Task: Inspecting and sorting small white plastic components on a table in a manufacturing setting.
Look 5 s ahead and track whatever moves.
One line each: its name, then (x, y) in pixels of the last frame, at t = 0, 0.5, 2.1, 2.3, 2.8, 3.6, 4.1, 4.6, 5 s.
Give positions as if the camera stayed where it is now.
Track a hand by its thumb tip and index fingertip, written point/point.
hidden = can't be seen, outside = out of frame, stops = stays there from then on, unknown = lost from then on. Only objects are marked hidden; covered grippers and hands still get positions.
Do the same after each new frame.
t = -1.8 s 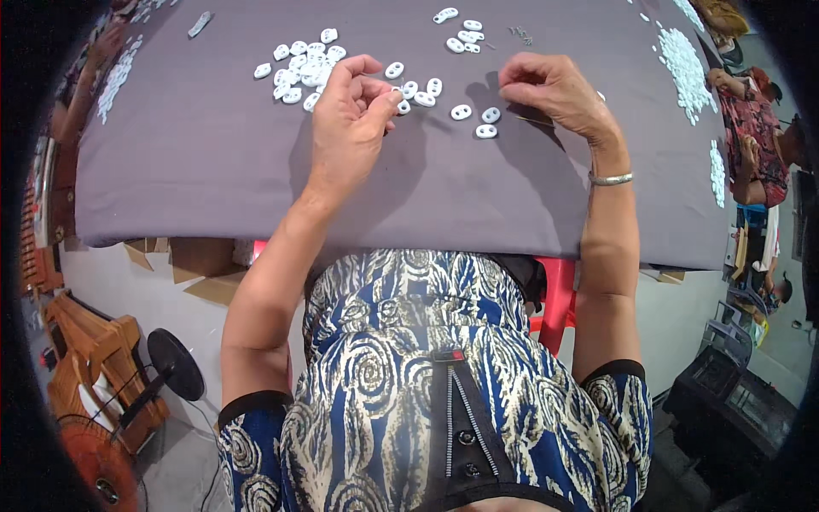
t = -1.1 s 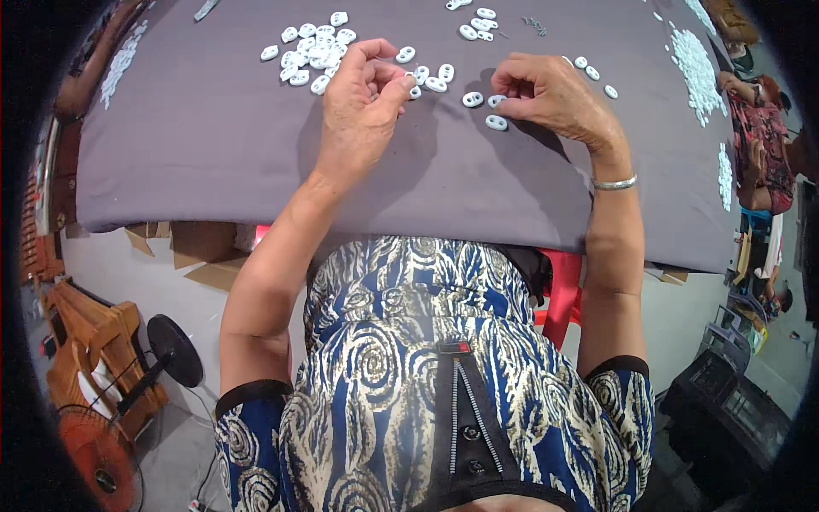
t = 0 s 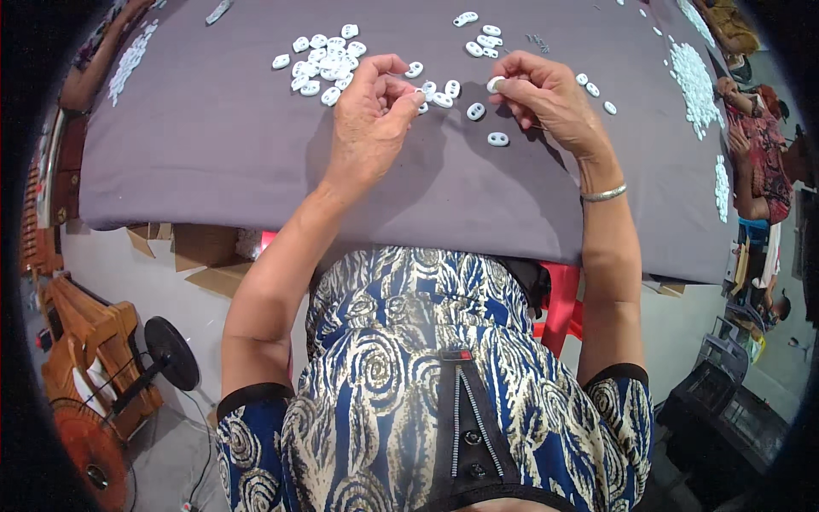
small white plastic insert: (420, 92) (421, 93) (425, 98) (437, 104) (458, 121) (456, 122) (455, 122) (454, 119) hidden
white oval two-hole shell: (495, 84) (480, 87) (498, 104) (492, 109) (462, 92) (453, 110) (454, 108) (453, 111) hidden
left hand: (421, 95)/(407, 69) (422, 97)/(410, 70) (424, 102)/(415, 77) (435, 108)/(425, 79) (450, 119)/(444, 90) (451, 120)/(443, 90) (447, 118)/(437, 91) (444, 115)/(440, 89) (441, 113)/(440, 92)
right hand: (498, 83)/(494, 85) (487, 84)/(480, 87) (512, 105)/(517, 97) (497, 109)/(503, 96) (470, 91)/(467, 91) (463, 104)/(462, 106) (462, 113)/(466, 93) (444, 134)/(459, 108) (436, 134)/(451, 117)

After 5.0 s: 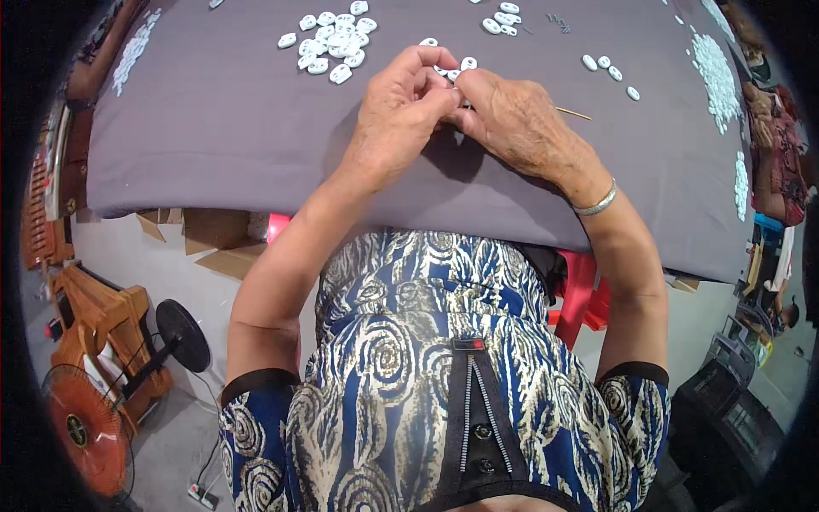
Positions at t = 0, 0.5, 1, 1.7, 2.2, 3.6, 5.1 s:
small white plastic insert: hidden hidden hidden (466, 68) (470, 90) (454, 79) (457, 88)
white oval two-hole shell: hidden hidden hidden (467, 64) (470, 86) (455, 74) (457, 85)
left hand: (457, 91)/(456, 69) (456, 96)/(461, 69) (480, 66)/(493, 65) (453, 20)/(500, 42) (463, 74)/(457, 69) (445, 68)/(445, 64) (461, 89)/(444, 54)
right hand: (452, 113)/(468, 96) (454, 116)/(473, 105) (460, 106)/(454, 100) (459, 83)/(474, 71) (461, 98)/(475, 80) (472, 78)/(468, 77) (478, 83)/(479, 90)

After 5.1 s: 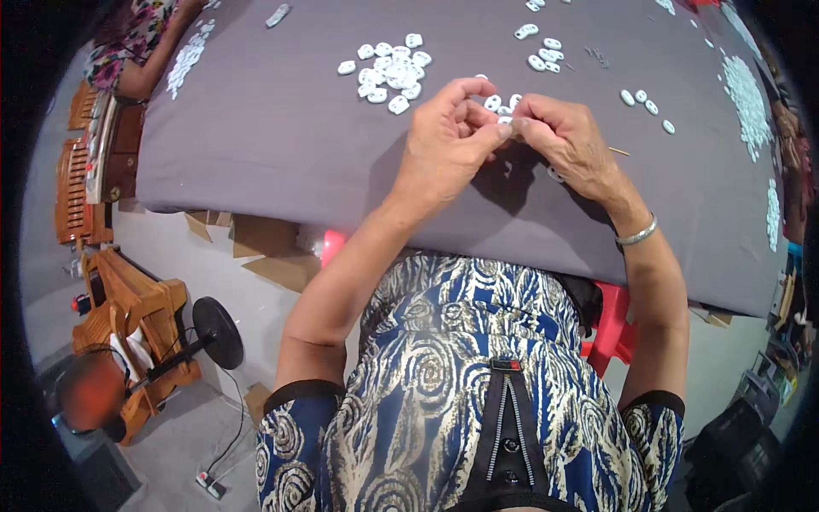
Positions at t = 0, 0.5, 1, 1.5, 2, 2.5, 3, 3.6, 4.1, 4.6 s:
white oval two-hole shell: hidden (540, 125) (540, 125) (541, 126) (563, 123) (563, 123) (563, 123) (563, 123) (563, 123) hidden
small white plastic insert: (552, 67) (552, 67) (552, 67) (552, 67) (552, 67) (552, 67) (552, 67) (552, 67) (549, 69) (507, 113)
tiny metal spring: (569, 67) (569, 67) (569, 67) (569, 67) (575, 69) (570, 72) (571, 86) (575, 72) hidden hidden
left hand: (509, 126)/(493, 91) (392, 63)/(382, 46) (472, 104)/(471, 93) (478, 112)/(477, 101) (478, 113)/(476, 105) (478, 111)/(478, 106) (477, 111)/(478, 104) (478, 111)/(477, 106) (482, 113)/(481, 107) (504, 126)/(504, 97)
right hand: (525, 120)/(525, 126) (571, 78)/(571, 82) (571, 69)/(569, 64) (545, 129)/(548, 114) (583, 69)/(586, 63) (576, 74)/(572, 73) (575, 86)/(578, 93) (579, 78)/(579, 73) (556, 70)/(561, 64) (518, 106)/(518, 108)

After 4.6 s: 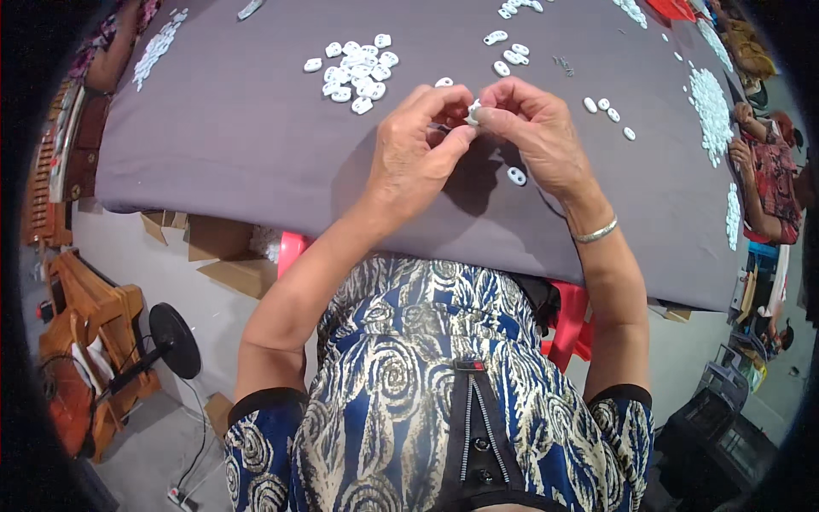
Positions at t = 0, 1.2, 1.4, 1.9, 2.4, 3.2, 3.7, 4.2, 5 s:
small white plastic insert: (472, 116) (467, 133) (467, 122) (464, 118) (468, 128) (471, 131) (480, 148) (483, 156) (481, 156)
tiny metal spring: hidden hidden hidden (488, 116) (485, 110) (483, 126) (482, 135) (482, 147) (483, 143)
left hand: (468, 129)/(469, 100) (455, 138)/(467, 100) (458, 126)/(461, 98) (461, 124)/(455, 95) (460, 135)/(459, 106) (463, 134)/(462, 106) (472, 148)/(474, 112) (474, 156)/(477, 114) (463, 148)/(467, 103)
right hand: (483, 110)/(482, 112) (474, 137)/(475, 138) (472, 126)/(472, 132) (497, 116)/(497, 112) (497, 111)/(489, 111) (508, 108)/(498, 109) (496, 130)/(489, 123) (487, 140)/(487, 137) (488, 135)/(491, 136)

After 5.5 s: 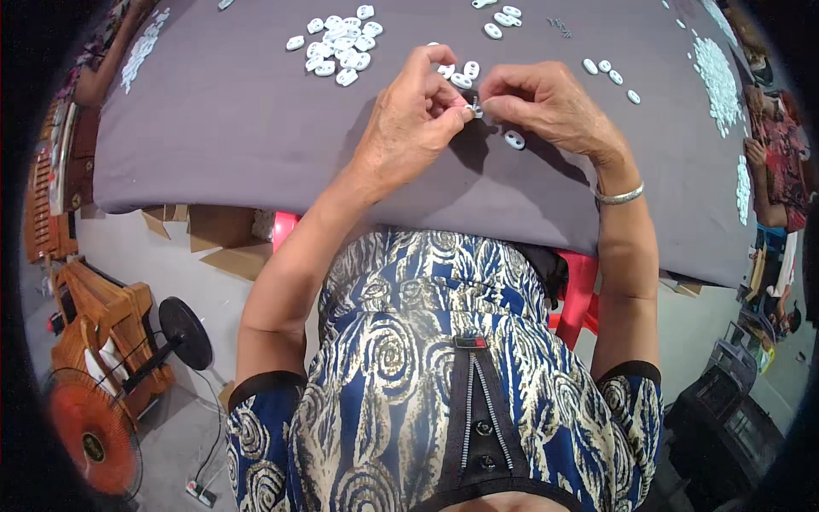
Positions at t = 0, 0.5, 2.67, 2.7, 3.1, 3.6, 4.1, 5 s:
white oval two-hole shell: (514, 140) (514, 140) (501, 61) (499, 61) (483, 76) (478, 83) (469, 89) (467, 91)
tiny metal spring: (476, 102) (472, 91) (470, 87) (470, 87) (472, 93) hidden hidden hidden
left hand: (465, 113)/(452, 71) (466, 97)/(452, 56) stops
right hand: (493, 100)/(492, 103) (486, 93)/(486, 99) (511, 59)/(508, 65) (508, 58)/(505, 64) (490, 66)/(483, 76) (484, 74)/(478, 84) (478, 83)/(474, 93) (475, 84)/(473, 87)

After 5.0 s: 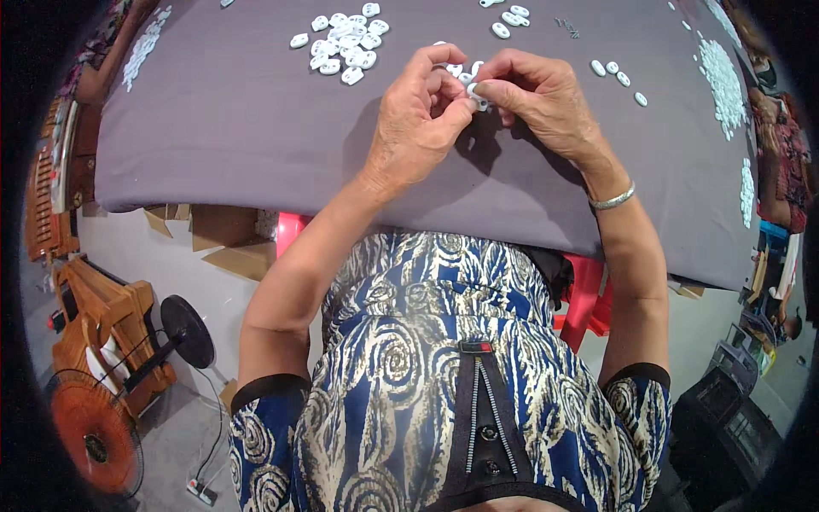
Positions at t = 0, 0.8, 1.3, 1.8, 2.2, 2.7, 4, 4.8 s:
white oval two-hole shell: (475, 91) (482, 88) (481, 91) (480, 92) (483, 98) (481, 103) (429, 132) hidden
left hand: (470, 100)/(463, 64) (471, 93)/(465, 58) (473, 92)/(469, 60) (473, 93)/(467, 62) (475, 97)/(465, 66) (465, 91)/(465, 66) (394, 73)/(453, 105) (354, 43)/(348, 38)
right hand: (483, 85)/(481, 87) (481, 107)/(482, 80) (478, 106)/(479, 80) (476, 113)/(479, 80) (468, 121)/(472, 87) (461, 126)/(479, 103) (423, 153)/(434, 132) (541, 44)/(547, 48)

